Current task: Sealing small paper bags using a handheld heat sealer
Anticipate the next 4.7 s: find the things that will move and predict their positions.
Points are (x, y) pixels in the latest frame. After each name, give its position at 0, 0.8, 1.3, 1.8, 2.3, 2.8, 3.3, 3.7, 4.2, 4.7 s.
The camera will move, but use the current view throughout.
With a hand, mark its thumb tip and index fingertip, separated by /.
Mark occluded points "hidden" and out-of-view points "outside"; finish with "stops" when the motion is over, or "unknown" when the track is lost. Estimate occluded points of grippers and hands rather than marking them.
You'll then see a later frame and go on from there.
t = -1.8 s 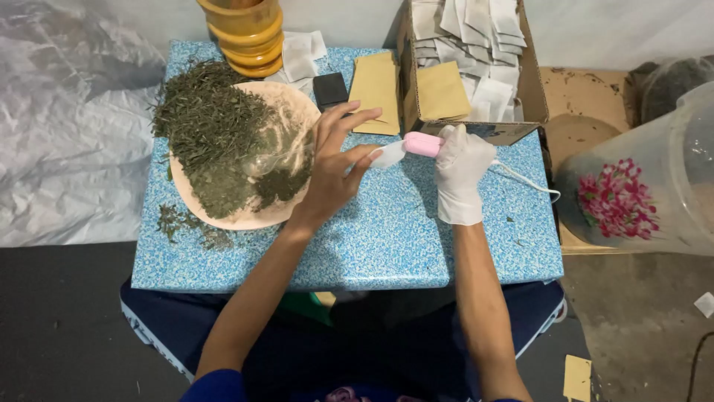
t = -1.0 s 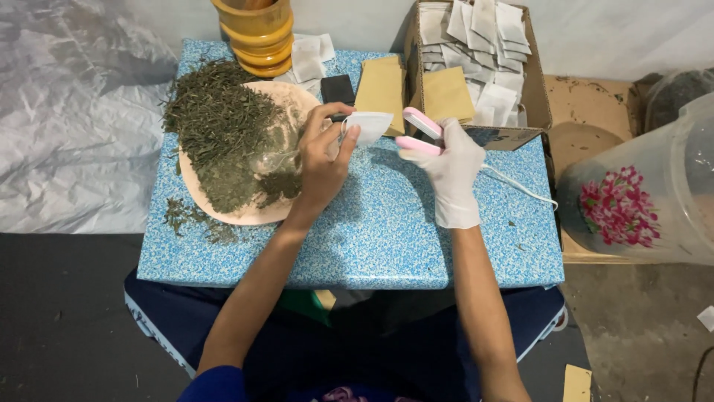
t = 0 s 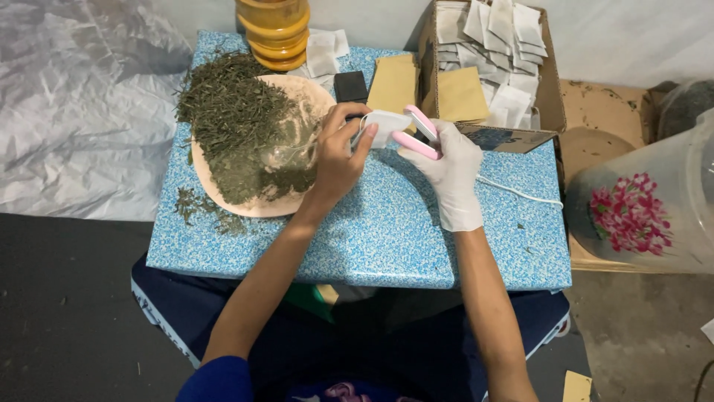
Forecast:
pink handheld heat sealer: (428, 141) (418, 149) (414, 148) (415, 148) (412, 153) (410, 151) (417, 158) (422, 156) (429, 154) (431, 154)
white tea bag with string: (386, 126) (399, 137) (394, 139) (396, 140) (379, 149) (375, 156) (383, 167) (386, 166) (403, 161) (407, 161)
left hand: (374, 124)/(371, 131) (387, 139)/(387, 141) (384, 136)/(389, 141) (386, 138)/(390, 141) (404, 158)/(402, 131) (405, 160)/(405, 141) (415, 166)/(414, 145) (412, 170)/(403, 149) (414, 163)/(407, 163) (415, 160)/(406, 164)
right hand: (394, 153)/(425, 127) (384, 160)/(413, 131) (386, 156)/(413, 139) (387, 156)/(414, 139) (390, 157)/(411, 148) (431, 146)/(412, 138) (443, 153)/(431, 157) (447, 148)/(434, 156) (457, 144)/(438, 156) (461, 142)/(441, 155)

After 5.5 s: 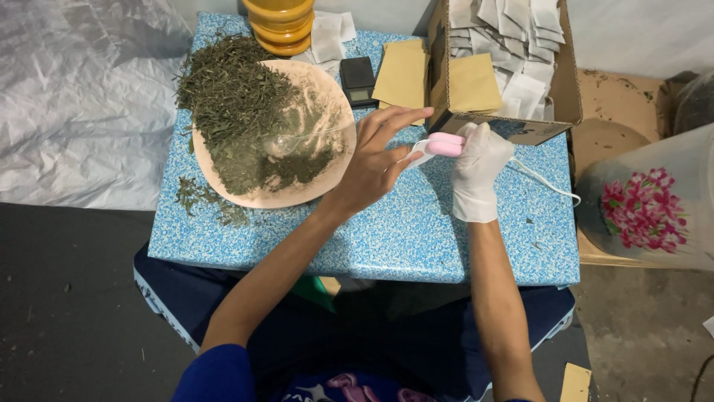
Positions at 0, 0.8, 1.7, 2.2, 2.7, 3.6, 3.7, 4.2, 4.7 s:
pink handheld heat sealer: (450, 145) (487, 134) (437, 142) (432, 145) (432, 144) (424, 146) (426, 144) stops
white tea bag with string: (419, 154) (390, 122) (403, 139) (399, 147) (400, 149) (388, 146) (392, 148) (393, 145) (395, 142)
left hand: (423, 151)/(415, 153) (383, 124)/(388, 132) (391, 136)/(393, 142) (399, 138)/(402, 141) (400, 142)/(406, 139) (404, 146)/(410, 129) (393, 139)/(401, 126) (403, 141)/(400, 143) (405, 138)/(404, 141)
right hand: (486, 127)/(460, 149) (486, 103)/(486, 118) (398, 163)/(428, 123) (401, 159)/(426, 131) (403, 154)/(427, 136) (396, 153)/(422, 144) stops

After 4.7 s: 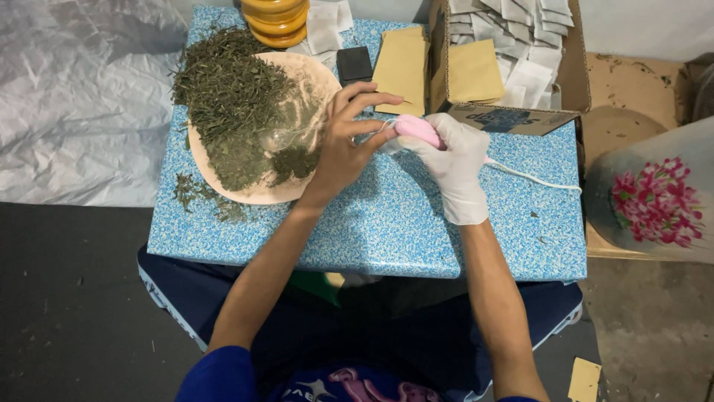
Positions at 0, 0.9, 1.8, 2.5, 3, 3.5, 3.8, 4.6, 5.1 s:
pink handheld heat sealer: (424, 133) (426, 131) (429, 133) (403, 154) (423, 155) (421, 158) (419, 163) (457, 178) (457, 178)
white tea bag with string: (389, 134) (388, 134) (342, 102) (353, 115) (384, 155) (382, 170) (374, 176) stops
left hand: (399, 129)/(399, 133) (393, 125)/(394, 128) (340, 97)/(340, 96) (347, 106)/(348, 94) (382, 146)/(387, 117) (392, 155)/(388, 146) (386, 134)/(382, 128) (388, 77)/(377, 57) (396, 102)/(398, 75)
right hand: (393, 140)/(422, 132) (397, 138)/(423, 132) (401, 139)/(420, 118) (378, 172)/(401, 150) (402, 177)/(433, 154) (399, 185)/(432, 156) (392, 159)/(417, 139) (365, 109)/(398, 63) (384, 101)/(417, 56)

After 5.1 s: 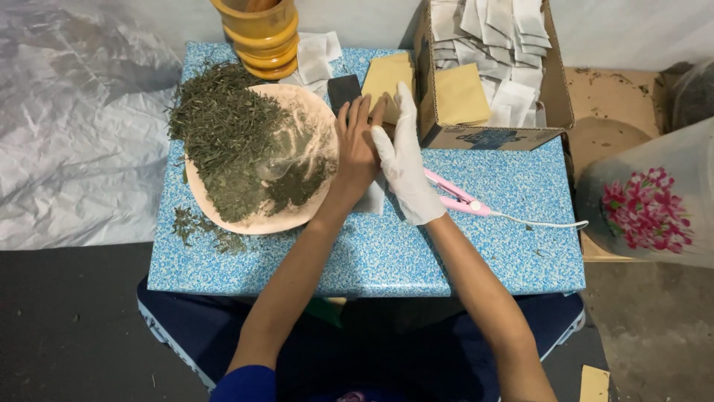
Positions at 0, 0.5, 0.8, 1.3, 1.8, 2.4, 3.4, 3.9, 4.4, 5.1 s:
tan kraft paper pouch: (387, 83) (389, 88) (390, 87) (391, 88) (390, 90) (393, 80) (358, 77) (376, 129) (369, 174) (397, 178)
left hand: (387, 124)/(387, 99) (384, 125)/(386, 106) (384, 123)/(386, 107) (387, 132)/(388, 103) (401, 131)/(389, 106) (375, 101)/(375, 91) (321, 101)/(330, 100) (335, 133)/(343, 140) (340, 156)/(339, 157) (420, 212)/(404, 150)
right hand: (375, 128)/(405, 83) (389, 128)/(415, 83) (390, 124)/(420, 83) (407, 117)/(425, 86) (414, 120)/(421, 83) (417, 116)/(425, 77) (371, 134)/(370, 108) (424, 130)/(397, 127) (398, 178)/(400, 178) (411, 187)/(424, 182)

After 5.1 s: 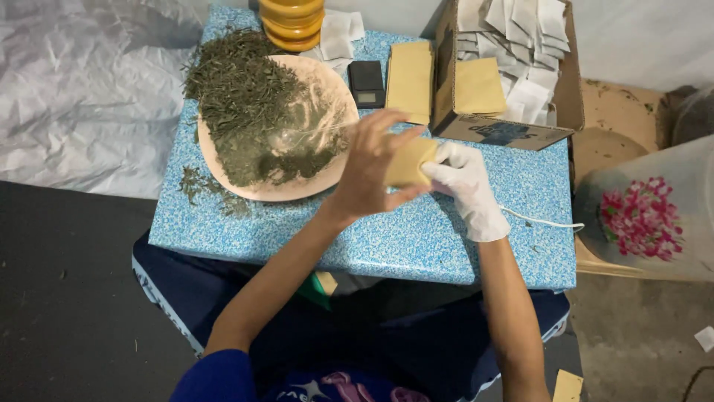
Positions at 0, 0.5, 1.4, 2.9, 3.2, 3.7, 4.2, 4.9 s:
tan kraft paper pouch: (408, 162) (412, 138) (420, 158) (426, 125) (419, 135) (420, 122) (406, 161) (409, 169)
left hand: (431, 191)/(424, 128) (422, 177)/(410, 162) (417, 168)/(409, 158) (408, 154)/(406, 162) (410, 159)/(407, 165) (416, 167)/(413, 171) (405, 166)/(441, 143) (421, 177)/(435, 151)
right hand: (422, 170)/(435, 167) (419, 164)/(433, 165) (413, 163)/(424, 165) (411, 159)/(419, 159) (410, 156)/(420, 134) (440, 154)/(435, 153) (424, 170)/(423, 163) (405, 179)/(408, 156)

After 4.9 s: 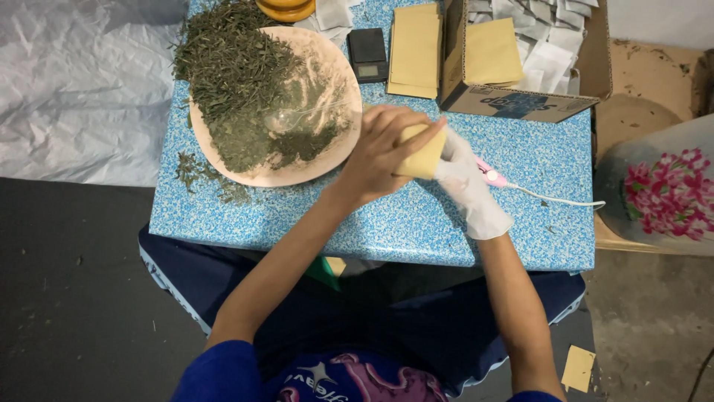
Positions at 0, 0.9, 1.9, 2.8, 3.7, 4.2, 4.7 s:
white tea bag with string: (388, 157) (388, 157) (388, 157) (388, 157) (382, 177) (445, 115) (466, 104)
tan kraft paper pouch: (415, 148) (421, 155) (426, 152) (385, 134) (385, 132) (381, 121) (392, 120)
left hand: (428, 157)/(442, 129) (424, 169)/(435, 115) (429, 191)/(425, 123) (412, 158)/(401, 107) (417, 159)/(405, 108) (414, 146)/(396, 91) (421, 148)/(402, 89)
right hand: (411, 159)/(414, 134) (417, 154)/(424, 148) (422, 149)/(429, 141) (431, 128)/(429, 119) (398, 133)/(391, 123) (473, 106)/(479, 100) (479, 109)/(484, 87)

